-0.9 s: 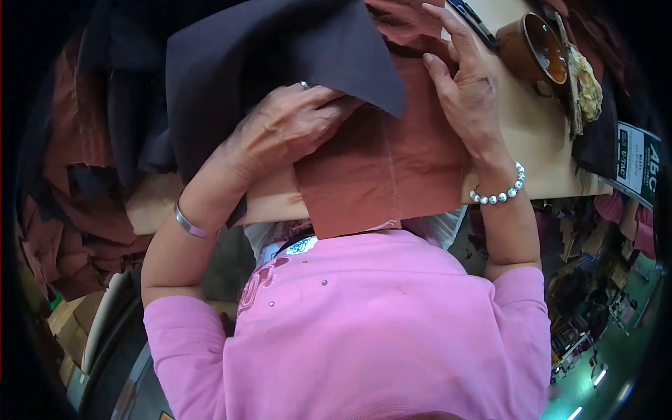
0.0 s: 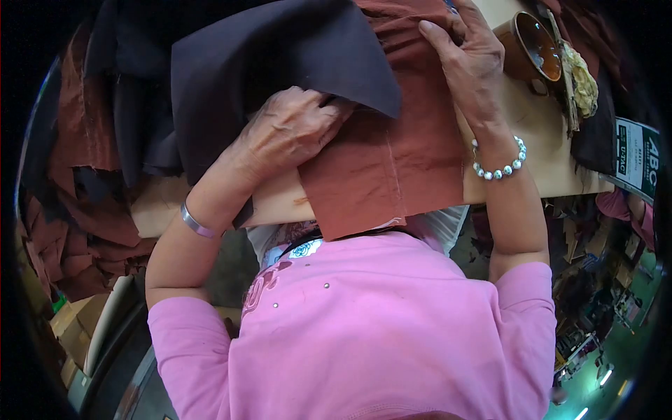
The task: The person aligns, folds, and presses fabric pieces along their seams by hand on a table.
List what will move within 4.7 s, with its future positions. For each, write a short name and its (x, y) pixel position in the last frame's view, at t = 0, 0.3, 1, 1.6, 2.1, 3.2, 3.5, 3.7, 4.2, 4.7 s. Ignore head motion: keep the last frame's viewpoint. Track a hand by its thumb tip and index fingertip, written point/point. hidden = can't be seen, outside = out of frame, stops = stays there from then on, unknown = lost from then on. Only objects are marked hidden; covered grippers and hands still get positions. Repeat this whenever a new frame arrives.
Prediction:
rust-brown fabric panel: (388, 147) (383, 147) (365, 127) (367, 123) stops
dark navy fabric panel: (271, 63) (261, 61) (217, 52) (206, 44) (211, 42) (210, 49) (213, 50) (213, 50) (214, 51) (220, 46)
left hand: (338, 121)/(350, 106) (342, 115)/(342, 98) outside outside outside outside outside outside outside outside
right hand: (420, 23)/outside (433, 32)/outside (376, 107)/(360, 79) (379, 109)/(360, 82) (378, 109)/(362, 82) (367, 100)/(355, 76) (368, 94)/(354, 62) (368, 97)/(355, 61) (371, 86)/(351, 49) (370, 110)/(361, 80)

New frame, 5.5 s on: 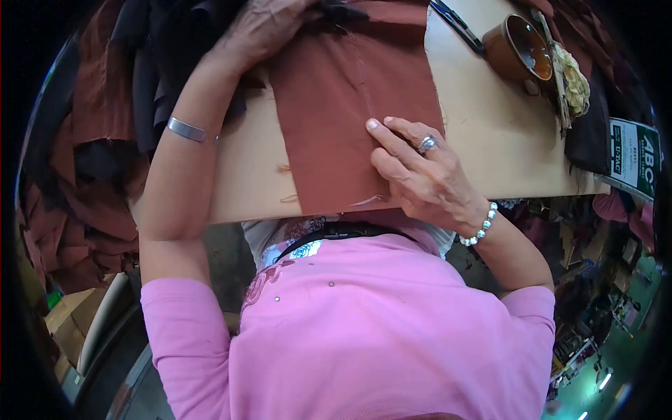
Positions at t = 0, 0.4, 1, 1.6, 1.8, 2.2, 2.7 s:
rust-brown fabric panel: (359, 107) (367, 112) (366, 118) (364, 120) (365, 119) (275, 97) (278, 104)
dark navy fabric panel: (205, 37) (249, 31) (249, 31) (249, 31) (249, 31) (197, 22) (200, 19)
left hand: (312, 10)/(315, 0) (326, 98)/(354, 83) (310, 100)/(356, 85) (317, 91)/(352, 71) (324, 81)/(338, 67) (256, 47)/(266, 39) (243, 48)/(264, 38)
right hand: (397, 169)/(385, 154) (388, 168)/(376, 148) (426, 122)/(434, 77) (426, 120)/(431, 80) (412, 104)/(420, 63) outside (393, 8)/outside

